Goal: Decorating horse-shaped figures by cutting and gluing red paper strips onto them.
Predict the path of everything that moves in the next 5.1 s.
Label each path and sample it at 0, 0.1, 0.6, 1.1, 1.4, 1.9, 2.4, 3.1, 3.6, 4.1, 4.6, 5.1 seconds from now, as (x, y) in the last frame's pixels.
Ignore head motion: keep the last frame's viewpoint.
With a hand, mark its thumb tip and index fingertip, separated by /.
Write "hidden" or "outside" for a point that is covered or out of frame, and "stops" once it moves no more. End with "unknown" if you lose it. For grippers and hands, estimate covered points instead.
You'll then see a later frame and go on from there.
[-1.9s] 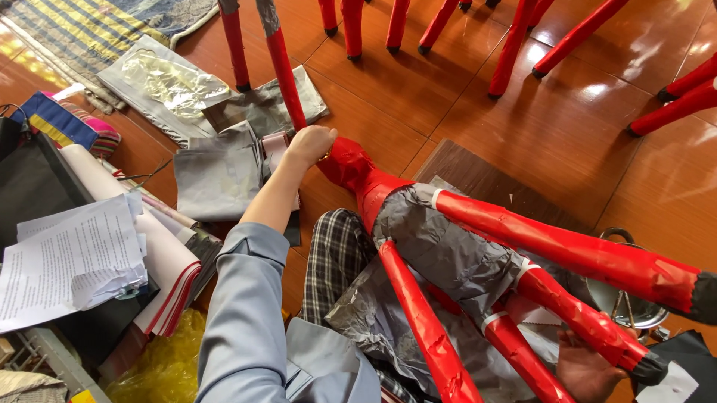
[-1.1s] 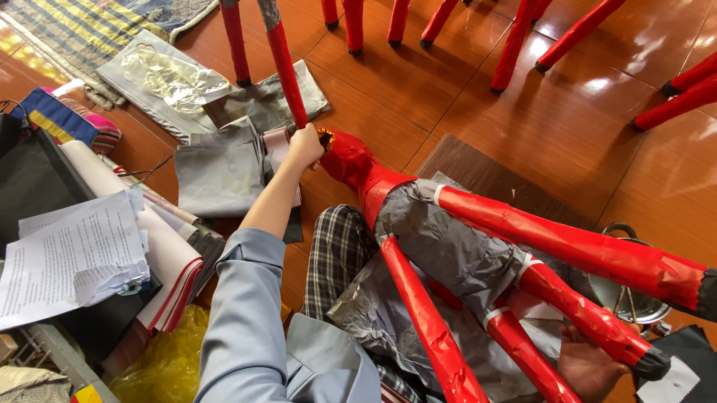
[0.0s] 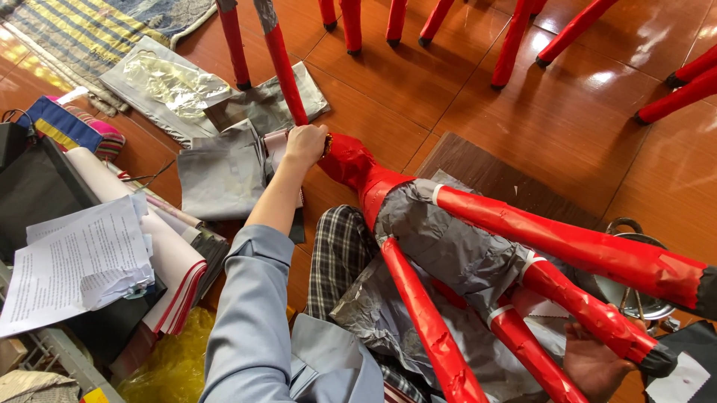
red paper horse figure: (450, 244) (451, 244) (446, 242) (448, 240) (448, 241) (448, 241) (445, 240) (448, 240) (447, 239) (450, 242) (455, 241) (456, 229)
left hand: (315, 139)/(318, 138) (316, 138)/(317, 138) (310, 152)/(321, 134) (333, 151)/(325, 136) (331, 152)/(327, 146) (333, 149)/(328, 143) (330, 141)/(327, 152) (317, 149)/(326, 141) (326, 162)/(341, 140) (344, 167)/(348, 145) (360, 166)/(362, 146) (388, 300)/(421, 258)

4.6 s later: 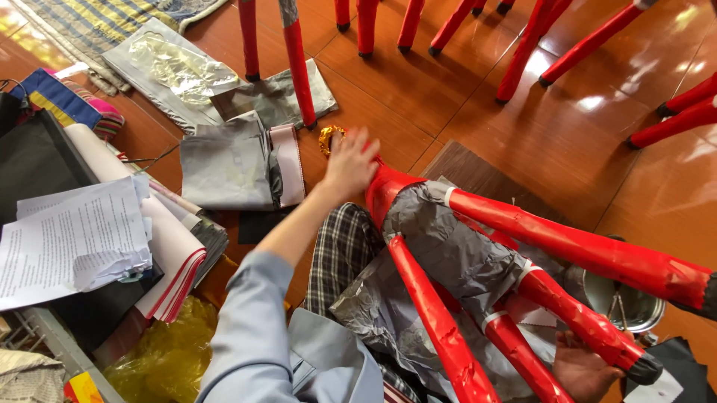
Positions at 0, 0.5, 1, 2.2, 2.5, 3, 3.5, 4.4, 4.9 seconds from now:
red paper horse figure: (456, 246) (461, 233) (464, 180) (401, 146) stops
red paper strip with white back: hidden hidden hidden (524, 314) (528, 313) (536, 318) (452, 265) (446, 259) (446, 259)
thin glue brush: hidden hidden hidden (619, 327) (619, 327) (619, 327) (623, 317) (509, 282) (463, 270)
left hand: (373, 165)/(376, 145) (401, 296)/(437, 257) (362, 199)/(361, 186) (458, 309)/(458, 310) (453, 300)/(457, 302) (462, 287)/(466, 293) (443, 267)/(447, 263) (442, 269)/(440, 267) (439, 268)/(435, 271)
right hand: (620, 374)/(628, 334) (631, 369)/(631, 324) (493, 295)/(527, 264) (477, 313)/(487, 314) (494, 309)/(497, 316) (505, 303)/(507, 307) (591, 314)/(589, 313) (515, 310)/(513, 299) (470, 303)/(472, 279)

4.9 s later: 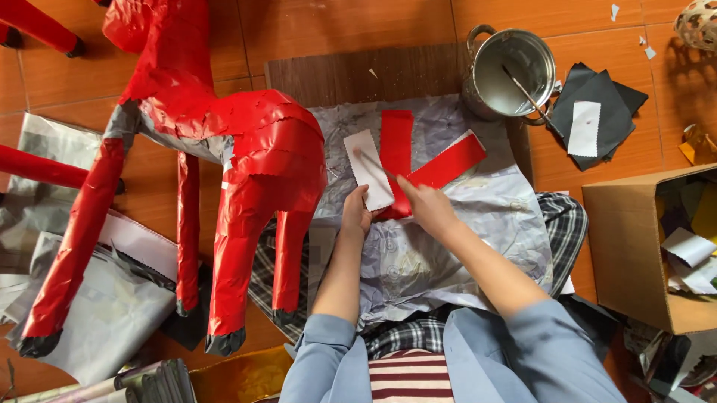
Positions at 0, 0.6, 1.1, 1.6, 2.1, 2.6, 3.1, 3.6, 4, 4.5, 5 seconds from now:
red paper strip with white back: (367, 169) (367, 169) (371, 171) (371, 171) (370, 171) (371, 171) (373, 170) (370, 170) (368, 171) (375, 172) (404, 198)
thin glue brush: (387, 174) (424, 233) (410, 190) (386, 166) (385, 163) (377, 164) (401, 157) (426, 228) (429, 222) (512, 136) (527, 114)
left hand: (368, 183)/(368, 185) (365, 189)/(366, 191) (365, 191)/(366, 190) (368, 191)/(370, 190) (366, 193)/(367, 192) (369, 191)/(370, 189) (369, 193)/(370, 192) (367, 191)/(368, 190) (361, 196)/(367, 192) (374, 194)/(377, 189) (381, 200)/(390, 194)
right hand: (415, 197)/(399, 178) (439, 253)/(427, 237) (447, 225)/(427, 202) (411, 186)/(398, 169) (417, 188)/(399, 170) (415, 183)/(394, 168) (425, 182)/(412, 163) (449, 249)/(432, 235) (462, 252)/(447, 233) (531, 168)/(525, 159) (434, 221)/(429, 221)

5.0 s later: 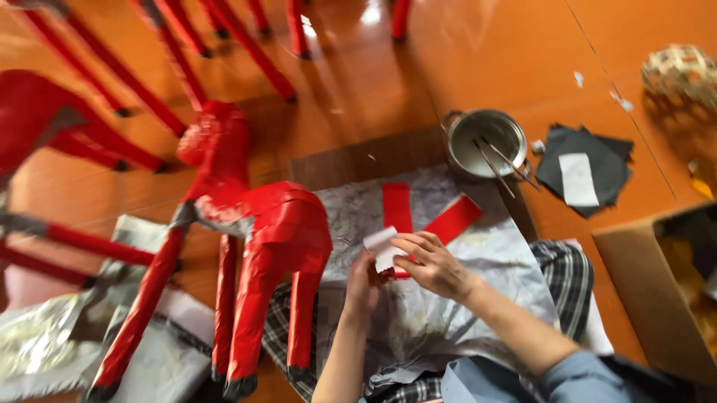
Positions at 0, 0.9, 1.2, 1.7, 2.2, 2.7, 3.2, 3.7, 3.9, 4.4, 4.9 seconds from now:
red paper horse figure: (249, 210) (210, 213) (258, 103) (374, 62) (379, 114) (382, 116) (380, 113) (379, 115) (382, 122) stops
red paper strip with white back: (384, 247) (475, 321) (485, 342) (508, 385) (406, 198) (402, 170) (404, 163) (400, 165) (404, 171) (401, 169) (397, 161)
left hand: (373, 253)/(381, 248) (144, 388)/(138, 344) (161, 379)/(139, 295) (394, 234)/(366, 210) (391, 247)/(355, 223) (389, 180)/(371, 143) (389, 157)/(381, 122) (387, 162)/(368, 126) (387, 180)/(315, 151) (387, 181)/(335, 150) (383, 180)/(332, 154)
right hand: (398, 261)/(395, 261) (522, 304)/(514, 299) (534, 325)/(521, 320) (538, 350)/(517, 351) (412, 163)/(419, 163) (399, 126)/(410, 119) (399, 114)/(426, 50) (419, 112)/(445, 65) (441, 165)/(447, 134) (416, 194)/(398, 187) (399, 189)/(387, 173)

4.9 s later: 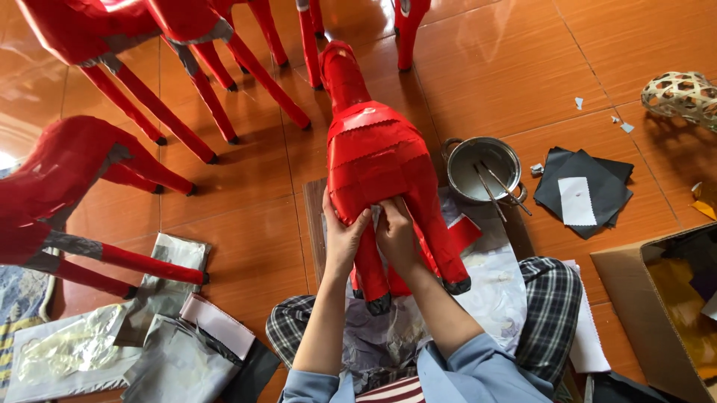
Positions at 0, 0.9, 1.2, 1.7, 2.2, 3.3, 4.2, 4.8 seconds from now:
red paper horse figure: (375, 151) (335, 135) (332, 137) (343, 144) (355, 147) (356, 147) (355, 148) (361, 137)
red paper strip with white back: (383, 188) (347, 167) (345, 170) (352, 180) (363, 184) hidden hidden hidden
left hand: (369, 207)/(328, 183) (332, 190)/(322, 186) (334, 196)/(324, 189) (344, 201)/(331, 192) (354, 203)/(337, 192) (364, 199)/(347, 166) (361, 203)/(337, 162) (335, 208)/(303, 180)
right hand: (386, 213)/(374, 199) (326, 171)/(334, 163) (327, 169)/(333, 170) (346, 199)/(349, 195) (359, 187)/(354, 191) (381, 184)/(373, 161) (394, 175)/(390, 137) (342, 259)/(362, 220)

